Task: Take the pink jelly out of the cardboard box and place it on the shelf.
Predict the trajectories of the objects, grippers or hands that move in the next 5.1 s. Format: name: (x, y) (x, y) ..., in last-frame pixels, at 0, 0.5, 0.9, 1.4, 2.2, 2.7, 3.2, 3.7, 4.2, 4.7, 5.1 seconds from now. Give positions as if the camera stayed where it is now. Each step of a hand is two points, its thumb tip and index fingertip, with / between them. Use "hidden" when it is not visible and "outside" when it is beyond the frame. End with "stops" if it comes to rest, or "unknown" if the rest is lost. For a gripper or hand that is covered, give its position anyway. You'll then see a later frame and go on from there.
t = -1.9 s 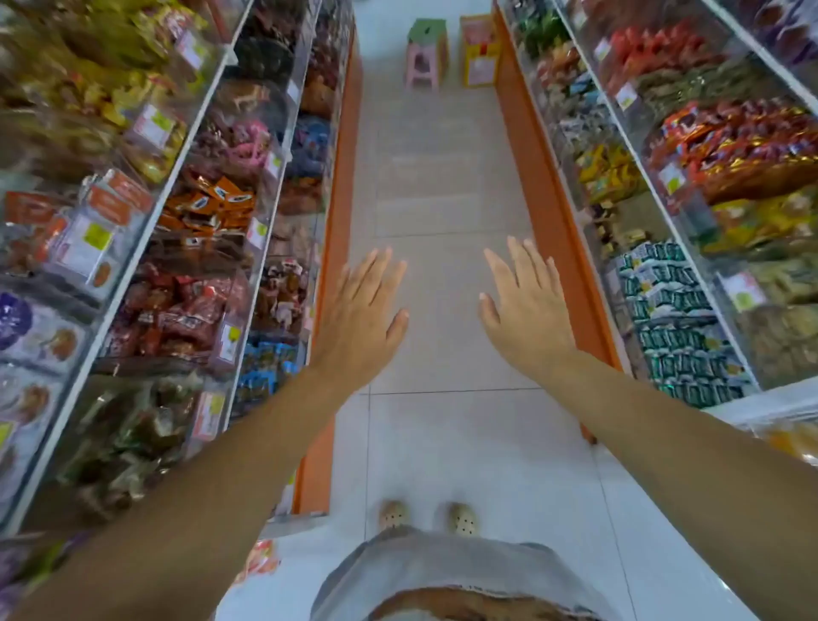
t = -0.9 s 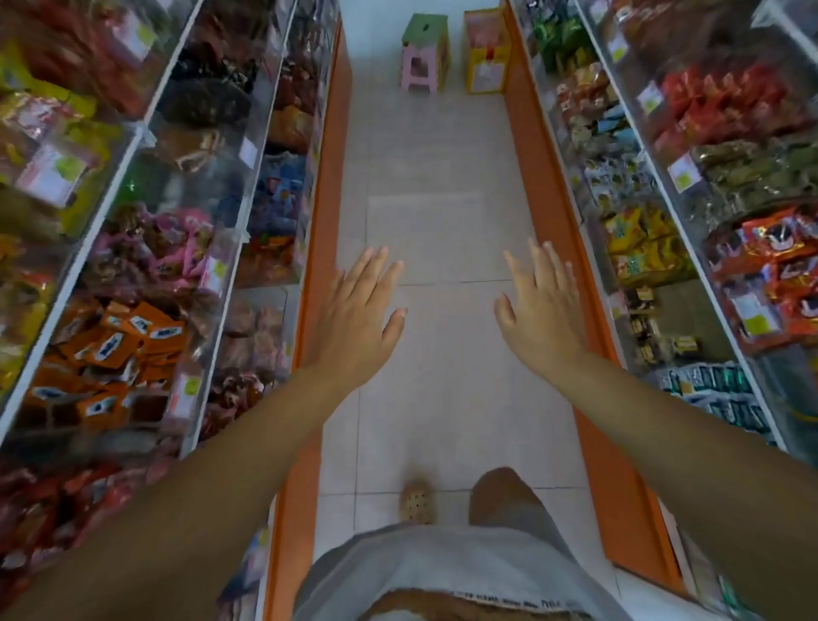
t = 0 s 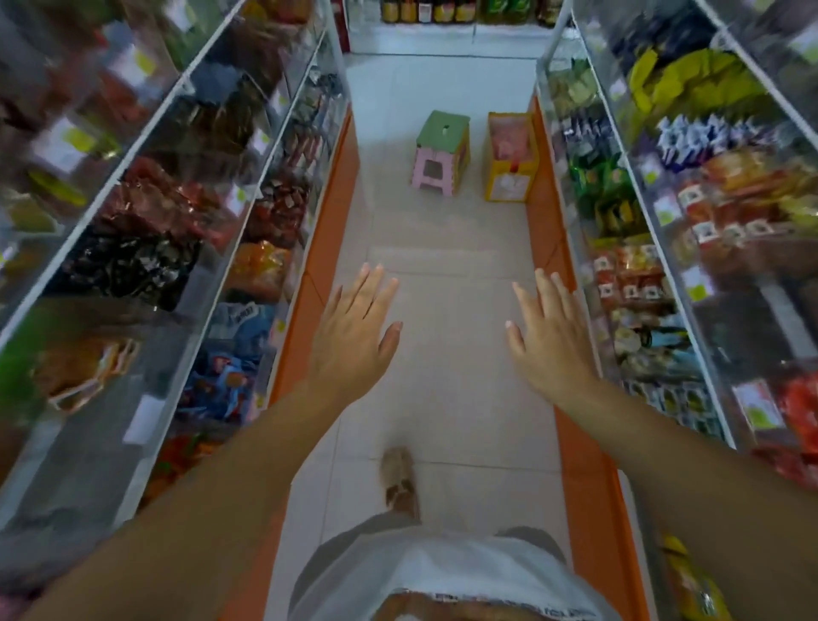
left hand: (394, 321)/(388, 282) (396, 133)/(395, 115) (414, 42)/(413, 29) outside outside outside/(542, 3) (511, 83)/(519, 90) (499, 110)/(509, 114) (505, 121)/(519, 119) (512, 135)/(523, 137) (513, 134)/(523, 136)
right hand: (511, 323)/(520, 284) (483, 148)/(492, 126) (484, 64)/(491, 45) (477, 12)/(488, 3) outside (526, 37)/(536, 46) (508, 105)/(525, 110) (503, 128)/(514, 134) (510, 129)/(522, 134) (508, 140)/(519, 142) (502, 150)/(511, 144)

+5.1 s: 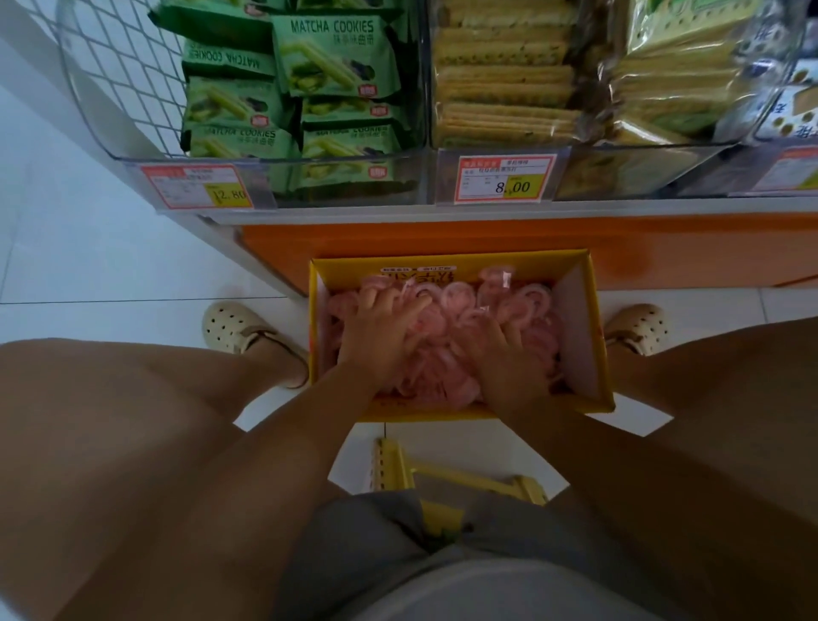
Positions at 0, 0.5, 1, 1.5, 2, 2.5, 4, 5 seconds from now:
left hand: (423, 328)/(423, 294) (424, 341)/(422, 304) (425, 339)/(407, 315) (419, 331)/(414, 304) (394, 330)/(378, 298) (408, 330)/(393, 310) unknown
right hand: (483, 367)/(456, 334) (462, 363)/(456, 337) (451, 356)/(457, 332) (465, 353)/(459, 327) (463, 337)/(473, 312) (458, 352)/(464, 327) unknown

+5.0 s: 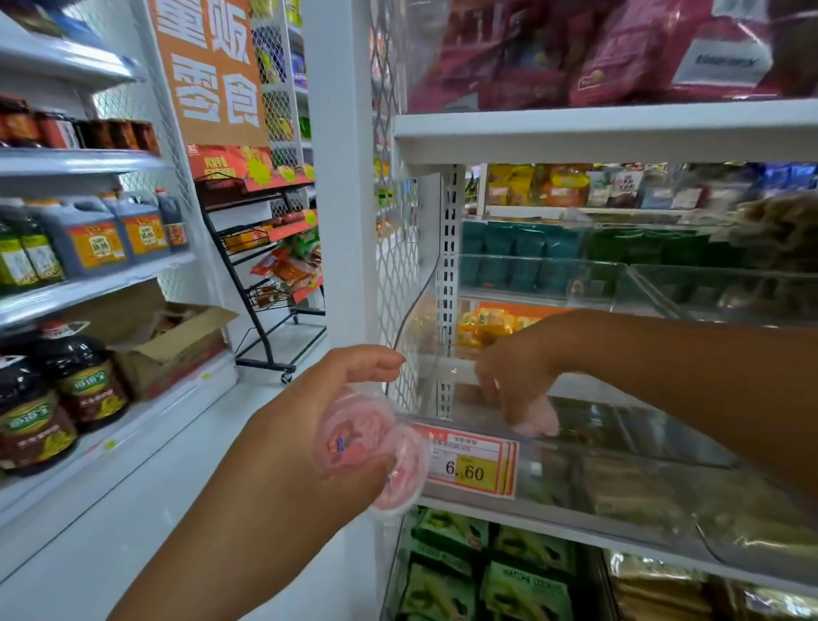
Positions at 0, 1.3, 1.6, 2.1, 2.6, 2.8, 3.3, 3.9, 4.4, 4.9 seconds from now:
pink jelly cups: (534, 416) hidden (516, 470) (516, 470) (516, 470) (516, 470) (516, 470) (516, 470) (516, 470) hidden
pink jelly cup: (397, 470) (496, 401) (530, 379) (563, 474) stops
pink jelly cup: (354, 433) (436, 368) (482, 371) (507, 388) (554, 378) (642, 425) (649, 492) stops
left hand: (399, 464)/(410, 366) (467, 391)/(460, 308) (484, 363)/(474, 317) (483, 376)/(487, 299) (555, 393)/(503, 267) (531, 431)/(520, 390) (504, 440)/(511, 419) (513, 461)/(515, 415) outside outside
right hand: (508, 424)/(500, 415) (510, 386)/(460, 358) (526, 368)/(519, 349) (567, 457)/(526, 445) (536, 348)/(525, 342) (612, 389)/(597, 397) (577, 473)/(543, 449) (658, 480)/(572, 448) outside outside

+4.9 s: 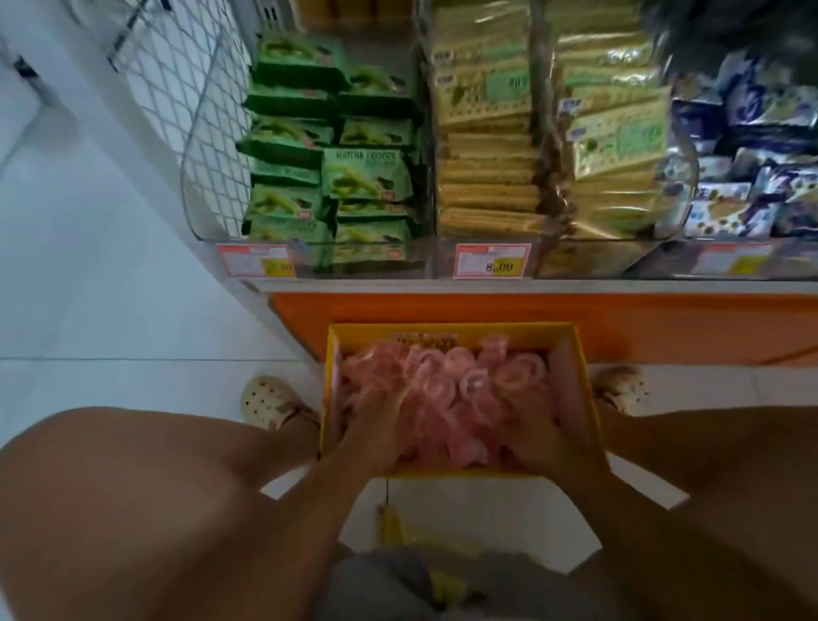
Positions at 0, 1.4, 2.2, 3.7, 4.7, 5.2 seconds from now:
left hand: (419, 438)/(409, 387) (465, 467)/(456, 432) (437, 423)/(425, 414) unknown
right hand: (478, 418)/(478, 393) (466, 450)/(461, 420) (503, 373)/(520, 368) outside outside outside

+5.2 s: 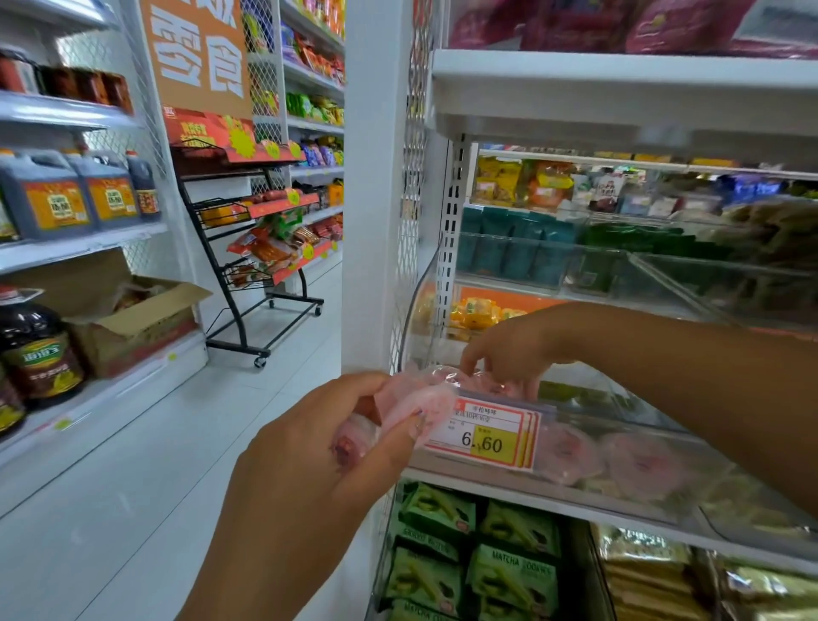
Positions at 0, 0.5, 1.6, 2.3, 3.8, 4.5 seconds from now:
pink jelly cup: (417, 403) (433, 387) (552, 402) stops
pink jelly cup: (354, 440) (378, 432) (462, 400) (617, 412) hidden hidden
left hand: (426, 431)/(421, 386) (445, 407)/(429, 376) (511, 419)/(434, 335) (469, 418)/(462, 376) outside outside
right hand: (496, 381)/(462, 378) (500, 410)/(444, 374) (507, 379)/(463, 353) (613, 391)/(591, 392) outside outside

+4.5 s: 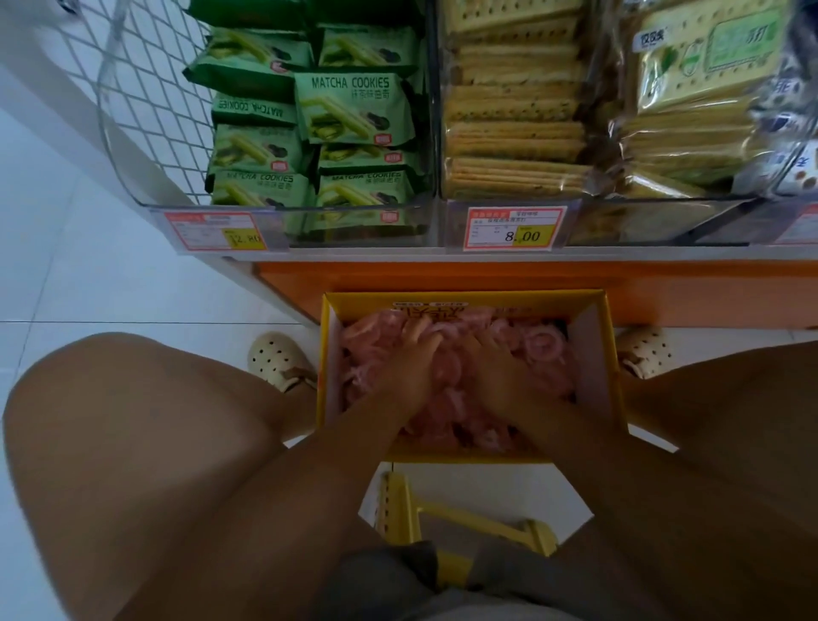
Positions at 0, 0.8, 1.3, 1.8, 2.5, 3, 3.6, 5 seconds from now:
pink jelly cups: hidden (480, 379) (494, 419) (441, 394) hidden hidden hidden hidden
pink jelly cups: hidden (427, 345) (435, 364) (376, 330) hidden hidden hidden hidden
left hand: (435, 371)/(442, 330) (446, 356)/(448, 322) (472, 378)/(450, 337) (400, 291)/(419, 317) unknown
right hand: (463, 372)/(449, 333) (466, 343)/(445, 340) (464, 363)/(455, 353) (443, 325)/(438, 310) unknown

